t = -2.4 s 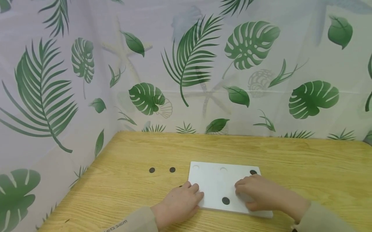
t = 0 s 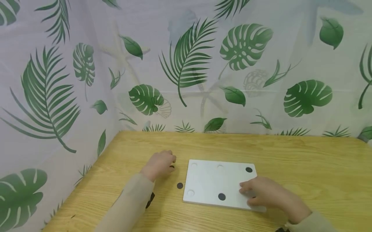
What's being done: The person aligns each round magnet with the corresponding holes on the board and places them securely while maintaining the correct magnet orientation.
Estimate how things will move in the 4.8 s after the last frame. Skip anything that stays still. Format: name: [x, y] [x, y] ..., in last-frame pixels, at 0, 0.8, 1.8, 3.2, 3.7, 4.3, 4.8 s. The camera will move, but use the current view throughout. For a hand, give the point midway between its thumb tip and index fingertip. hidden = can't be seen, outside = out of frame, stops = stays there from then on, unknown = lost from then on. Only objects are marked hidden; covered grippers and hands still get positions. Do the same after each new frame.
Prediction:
round black magnet: [172, 168] [173, 169] [172, 168] [193, 159] [209, 161] [219, 165] [221, 167]
left hand: [181, 162] [180, 164] [179, 164] [198, 157] [211, 159] [221, 162] [225, 162]

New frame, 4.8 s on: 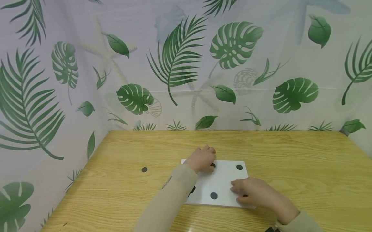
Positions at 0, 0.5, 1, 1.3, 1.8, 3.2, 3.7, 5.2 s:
round black magnet: [173, 186] [173, 186] [173, 186] [173, 186] [173, 186] [184, 193] stops
left hand: [217, 159] [214, 162] [190, 165] [182, 171] [180, 180] [188, 186] [190, 186] [164, 167]

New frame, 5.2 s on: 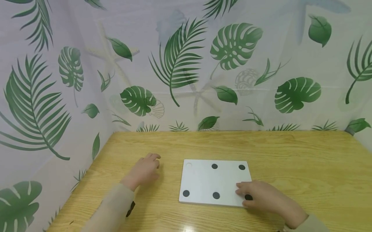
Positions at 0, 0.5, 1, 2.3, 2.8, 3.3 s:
round black magnet: [148, 170] [148, 170] [148, 170] [173, 165] [187, 163] [189, 165]
left hand: [167, 167] [156, 166] [157, 167] [178, 161] [191, 159] [192, 161]

